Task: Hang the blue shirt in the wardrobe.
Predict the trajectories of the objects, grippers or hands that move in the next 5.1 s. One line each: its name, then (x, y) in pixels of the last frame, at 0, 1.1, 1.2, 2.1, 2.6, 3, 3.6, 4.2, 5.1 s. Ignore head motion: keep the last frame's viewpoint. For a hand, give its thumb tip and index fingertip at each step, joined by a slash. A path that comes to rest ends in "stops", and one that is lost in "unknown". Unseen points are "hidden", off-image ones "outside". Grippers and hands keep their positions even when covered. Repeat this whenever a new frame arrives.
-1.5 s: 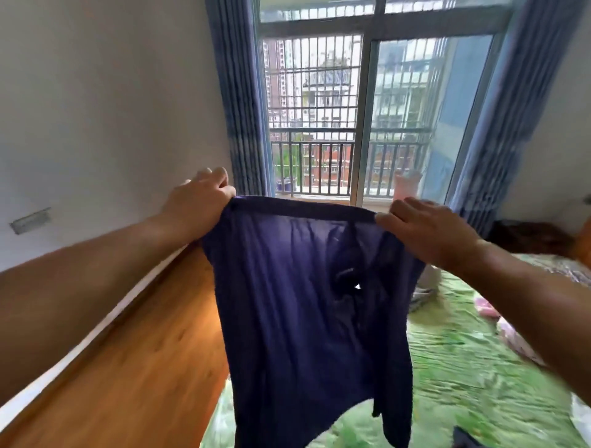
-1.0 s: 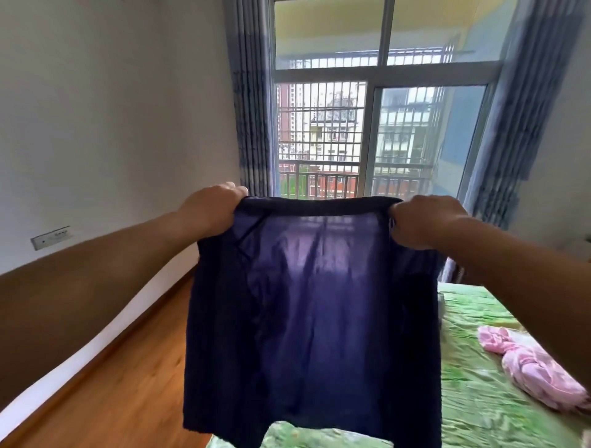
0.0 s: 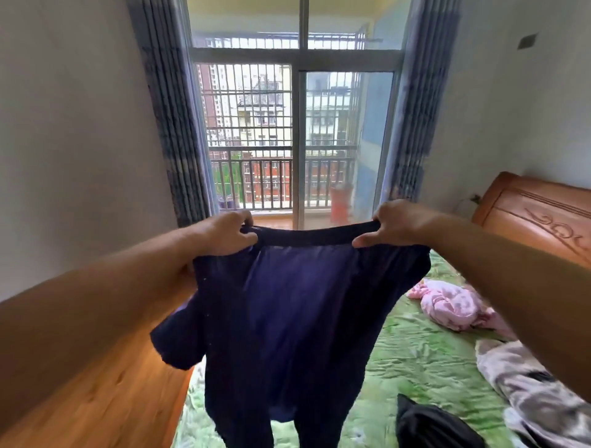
blue button-up shirt: (291, 323) outside outside hidden hidden hidden hidden hidden hidden
left hand: (254, 236)/(250, 231) outside outside unknown

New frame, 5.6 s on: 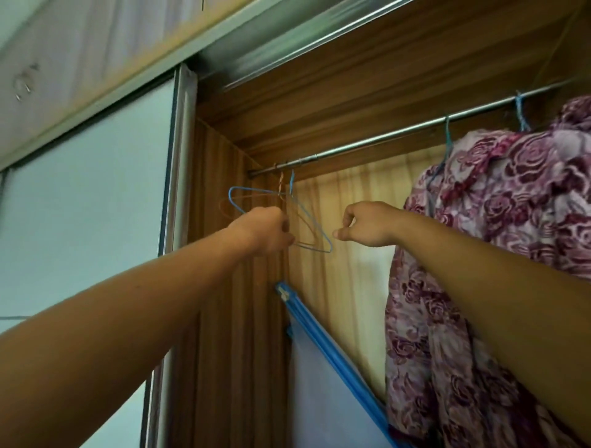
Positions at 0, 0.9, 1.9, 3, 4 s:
blue wire hanger: (291, 214) (295, 218) (338, 353) outside outside
left hand: (291, 236)/(284, 234) (260, 209)/(259, 207) (291, 280)/(289, 289) outside outside
right hand: (332, 233)/(347, 228) (370, 272)/(379, 261) (367, 345)/(370, 353) outside (371, 435)/(385, 447)

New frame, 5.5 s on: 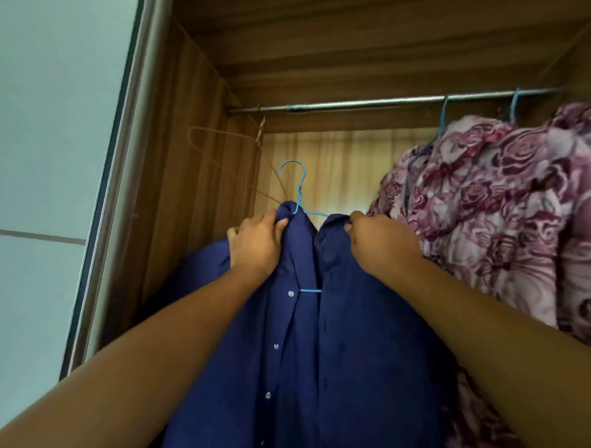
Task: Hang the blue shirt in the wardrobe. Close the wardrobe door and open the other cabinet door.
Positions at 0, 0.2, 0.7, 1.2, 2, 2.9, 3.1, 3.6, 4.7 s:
blue button-up shirt: (314, 342) (346, 293) (429, 247) (436, 233) (417, 260) (414, 301) stops
blue wire hanger: (305, 226) (334, 185) (410, 141) (408, 140) (398, 140) (398, 140) (398, 140) hidden hidden
white sliding wardrobe door: (51, 185) (51, 185) (51, 185) (51, 185) (51, 185) (51, 185) (51, 185) (51, 185) outside
left hand: (281, 218)/(274, 222) (316, 183)/(311, 188) (377, 163)/(379, 165) (397, 161)/(400, 163) (376, 204)/(378, 179) (301, 357)/(290, 357) (289, 447)/outside outside outside
right hand: (353, 224)/(358, 222) (390, 183)/(389, 175) (480, 118)/(477, 109) (459, 116)/(456, 118) (402, 184)/(399, 179) (364, 353)/(386, 360) (344, 422)/(366, 429) outside outside

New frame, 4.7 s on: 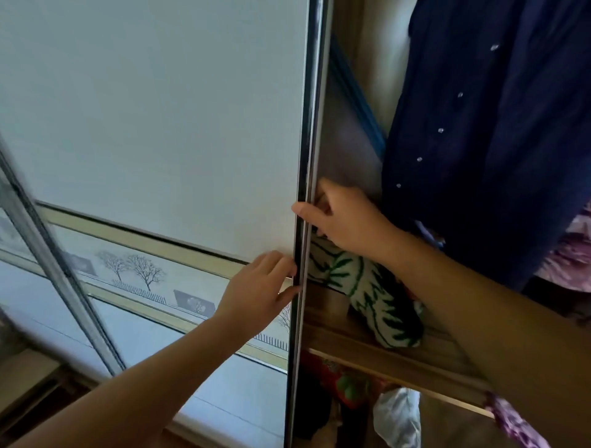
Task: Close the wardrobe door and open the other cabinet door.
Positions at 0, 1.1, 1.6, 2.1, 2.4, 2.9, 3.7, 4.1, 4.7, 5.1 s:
white sliding wardrobe door: (180, 185) (359, 220) (409, 218) (442, 228) (465, 239) (458, 239) (399, 280) stops
left hand: (298, 287)/(291, 274) (478, 343)/(550, 302) (530, 354)/outside outside outside outside outside outside/(437, 436) (286, 410)/(282, 392) (210, 370)/(214, 358)
right hand: (292, 203)/(307, 205) outside outside outside outside outside outside outside (361, 428)/(370, 415) (267, 391)/(283, 382)

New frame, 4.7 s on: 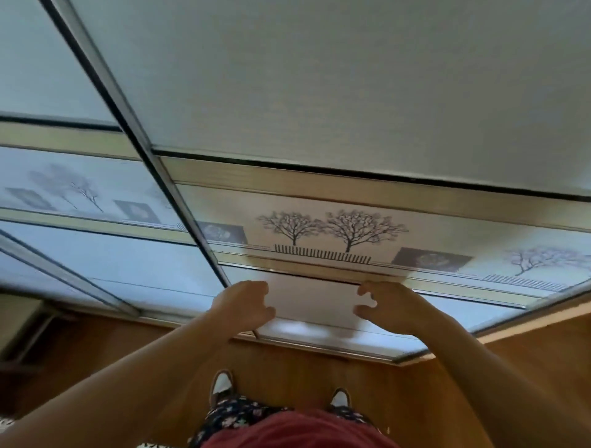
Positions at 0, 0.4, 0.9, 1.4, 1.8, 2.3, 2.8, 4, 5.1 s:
white sliding wardrobe door: (74, 129) (74, 129) (74, 129) (74, 129) (74, 129) outside outside outside outside
left hand: (274, 306)/(268, 289) (185, 285)/(189, 272) (113, 277)/(121, 260) (3, 206)/(18, 181) outside outside outside outside unknown
right hand: (350, 306)/(357, 292) (251, 293)/(267, 280) (171, 282)/(195, 267) (50, 217)/(92, 198) outside (35, 128)/outside outside outside outside

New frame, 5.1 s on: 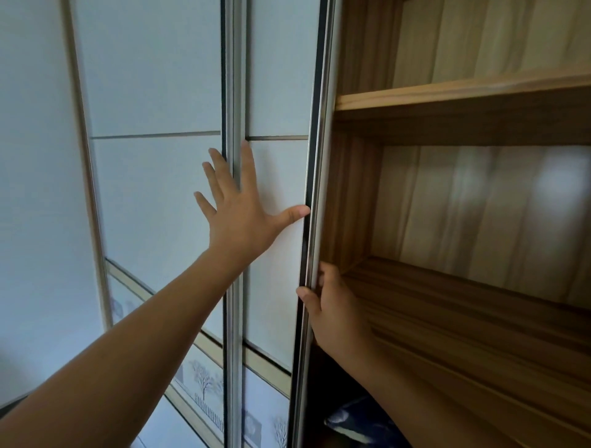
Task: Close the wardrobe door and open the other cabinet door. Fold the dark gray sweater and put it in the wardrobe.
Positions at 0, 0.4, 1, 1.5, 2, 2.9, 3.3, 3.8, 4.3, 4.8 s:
white sliding wardrobe door: (275, 249) (265, 251) (256, 283) (256, 283) (256, 283) hidden hidden hidden hidden hidden
left hand: (309, 206)/(242, 145) (285, 203)/(221, 151) (243, 278)/(220, 253) outside/(321, 444) outside unknown
right hand: (300, 285)/(311, 263) (277, 276)/(293, 277) (306, 322)/(316, 319) outside outside unknown

